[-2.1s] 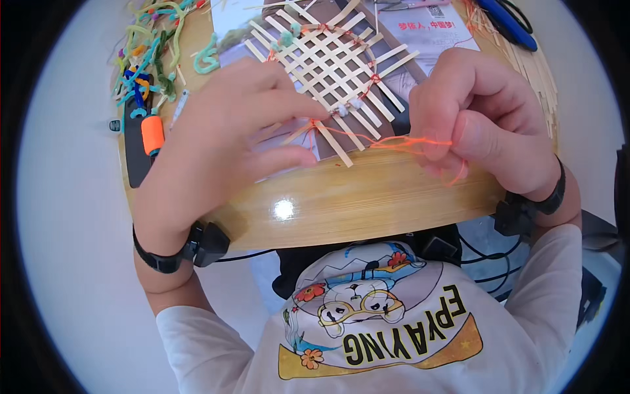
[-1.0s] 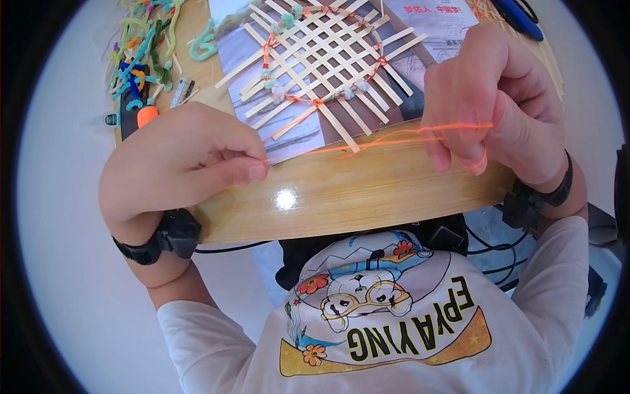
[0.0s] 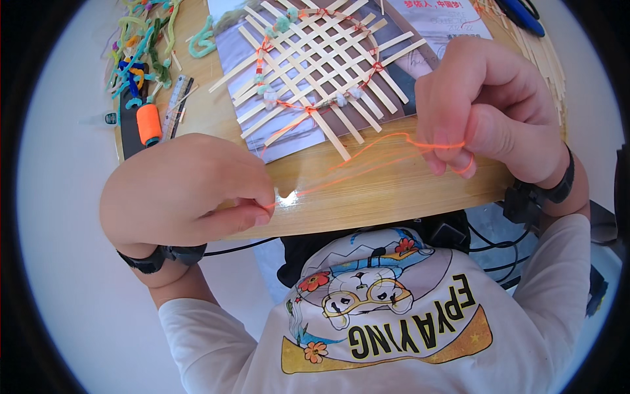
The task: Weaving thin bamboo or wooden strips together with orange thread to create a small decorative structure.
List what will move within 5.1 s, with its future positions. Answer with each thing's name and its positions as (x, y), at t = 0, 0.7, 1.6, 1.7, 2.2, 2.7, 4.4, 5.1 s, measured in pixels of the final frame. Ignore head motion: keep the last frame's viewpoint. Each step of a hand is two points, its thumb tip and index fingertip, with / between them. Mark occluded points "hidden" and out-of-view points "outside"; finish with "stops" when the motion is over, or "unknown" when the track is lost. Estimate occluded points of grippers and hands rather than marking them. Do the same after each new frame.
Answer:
woven bamboo strip lattice: (317, 60) (317, 60) (317, 60) (323, 62) (293, 13) (321, 16) outside outside
length of orange thread: (394, 143) (381, 122) (397, 142) (398, 151) (365, 158) (358, 143) (383, 111) (411, 99)
left hand: (254, 216)/(251, 208) (273, 279)/(254, 228) (273, 97)/(283, 82) (271, 116)/(285, 99) (279, 59)/(270, 55) (298, 68)/(295, 60) (275, 71)/(303, 27) (267, 71)/(289, 34)
right hand: (481, 124)/(455, 134) (486, 71)/(459, 90) (522, 105)/(488, 115) (527, 122)/(497, 137) (397, 129)/(370, 116) (341, 88)/(313, 90) (379, 73)/(359, 74) (418, 52)/(401, 59)

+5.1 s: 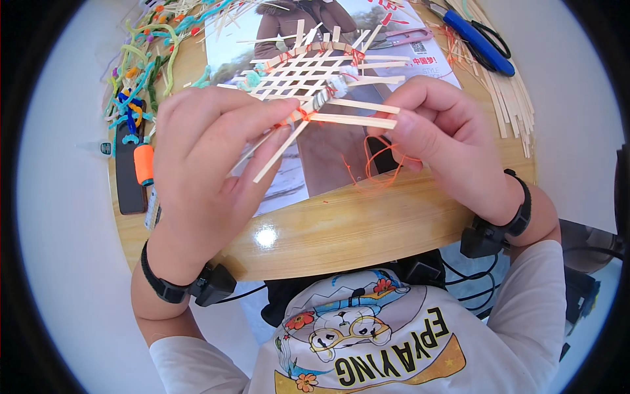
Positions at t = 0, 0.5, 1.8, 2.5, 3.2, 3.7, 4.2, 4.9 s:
woven bamboo strip lattice: (305, 77) (281, 46) (282, 50) (285, 57) (281, 54) (285, 57) (267, 58) (233, 47)
length of orange thread: (382, 158) (356, 125) (356, 125) (354, 146) (354, 150) (351, 150) (347, 155) (334, 124)
left hand: (257, 134)/(278, 104) (235, 111)/(244, 78) (232, 117)/(243, 84) (249, 108)/(260, 75) (272, 140)/(286, 95) (271, 115)/(268, 106) (264, 114)/(265, 110) (246, 106)/(243, 106)
right hand: (388, 123)/(374, 126) (413, 44)/(395, 65) (431, 85)/(425, 72) (305, 103)/(289, 103) (318, 94)/(305, 92) (310, 112)/(294, 107) (312, 99)/(299, 104) (333, 89)/(321, 91)

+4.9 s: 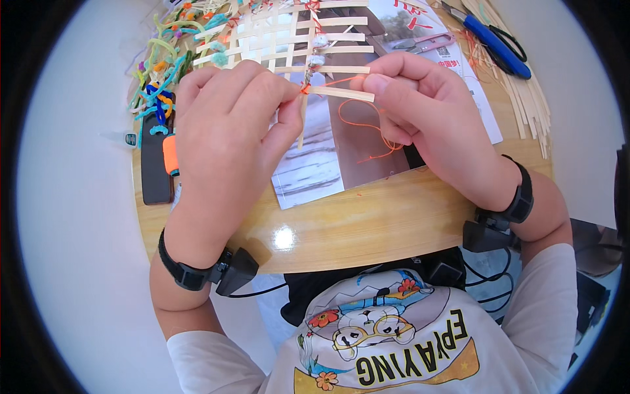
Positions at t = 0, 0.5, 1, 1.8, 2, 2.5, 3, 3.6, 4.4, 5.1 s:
woven bamboo strip lattice: (274, 41) (276, 39) (279, 37) (286, 37) (292, 40) (316, 55) (327, 55) (342, 52) (346, 56) (350, 58)
length of orange thread: (369, 120) (370, 115) (347, 116) (350, 125) (332, 128) (370, 150) (371, 153) (374, 151) (372, 153) (382, 147)
left hand: (285, 98)/(284, 97) (285, 102)/(286, 102) (293, 98)/(287, 98) (295, 103)/(296, 100) (299, 105)/(301, 105) (311, 117)/(310, 106) (314, 113)/(311, 99) (313, 115)/(316, 84) (315, 124)/(321, 89) (309, 112)/(307, 87)
right hand: (372, 86)/(359, 87) (379, 84)/(364, 86) (363, 147)/(349, 141) (357, 114)/(338, 80) (350, 121)/(318, 83) (349, 114)/(335, 103) (344, 116)/(336, 108) (351, 110)/(342, 101) (347, 116)/(340, 112) (359, 106)/(346, 102)

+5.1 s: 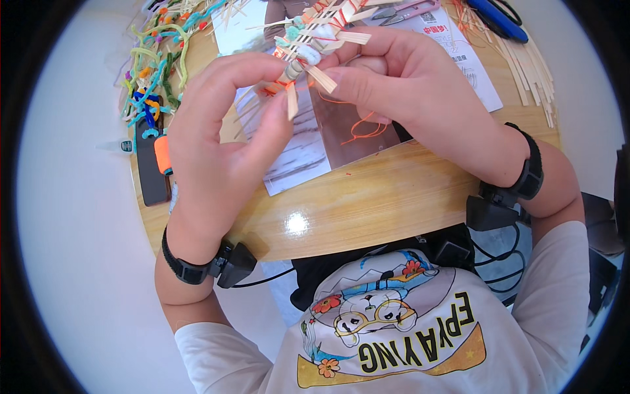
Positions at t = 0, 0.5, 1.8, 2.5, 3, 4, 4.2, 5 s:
woven bamboo strip lattice: (313, 35) (305, 40) (255, 22) (254, 25) (268, 24) (264, 29) (258, 31) (247, 30)
length of orange thread: (364, 124) (359, 121) hidden hidden (403, 58) (379, 66) stops
left hand: (281, 98)/(272, 73) (271, 93)/(265, 74) (231, 75)/(223, 68) (235, 80)/(236, 71) (241, 77)/(242, 69) (236, 75)/(230, 66) (233, 74)/(225, 66) (217, 76)/(213, 66)

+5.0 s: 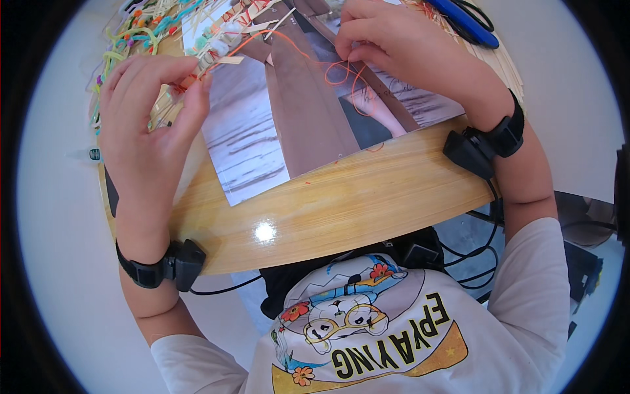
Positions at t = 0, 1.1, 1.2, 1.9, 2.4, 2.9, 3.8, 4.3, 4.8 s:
woven bamboo strip lattice: (224, 35) (228, 36) (227, 37) (230, 39) (237, 35) (176, 46) (239, 27) (230, 32) (242, 31)
length of orange thread: (343, 73) (348, 75) (348, 76) (349, 79) (346, 75) (220, 93) (243, 97) (260, 127) (266, 124)
left hand: (192, 79)/(190, 68) (193, 82)/(189, 74) (193, 83)/(190, 75) (197, 85)/(192, 77) (205, 84)/(198, 75) (178, 69)/(158, 69) (208, 86)/(189, 79) (211, 88)/(195, 75) (214, 87)/(200, 75)
right hand: (357, 55)/(354, 60) (368, 30)/(341, 28) (368, 32)/(338, 29) outside outside (199, 16)/(189, 10) outside outside outside

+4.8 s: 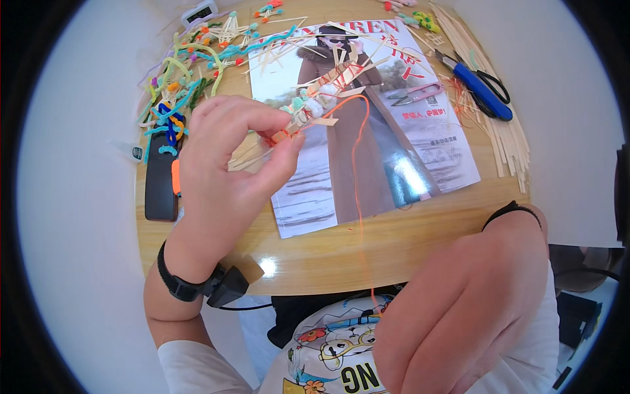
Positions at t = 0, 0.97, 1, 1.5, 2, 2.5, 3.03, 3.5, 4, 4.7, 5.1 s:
woven bamboo strip lattice: (322, 95) (314, 94) (317, 98) (319, 96) (306, 90) (323, 103) (330, 125) (332, 119) (304, 87) (301, 88) (314, 94)
length of orange thread: (357, 197) (365, 164) (365, 167) (357, 193) (345, 194) (355, 168) (360, 161) (358, 141) (348, 130) (343, 179) (328, 179)
left hand: (287, 137)/(281, 126) (286, 144)/(285, 135) (288, 144)/(286, 135) (283, 147)/(294, 139) (281, 140)/(295, 130) (288, 136)/(292, 119) (279, 129)/(281, 113) (289, 146)/(273, 132) (258, 132)/(242, 119) (267, 128)/(250, 121) (278, 134)/(267, 117)
right hand: outside (406, 128)/(415, 119) (398, 124)/(407, 114) (375, 104)/(368, 92) (345, 121)/(335, 106) (375, 137)/(366, 123) (399, 140)/(394, 129) (413, 109)/(408, 98) (389, 118)/(383, 107) (386, 147)/(377, 136) (376, 167)/(346, 144)

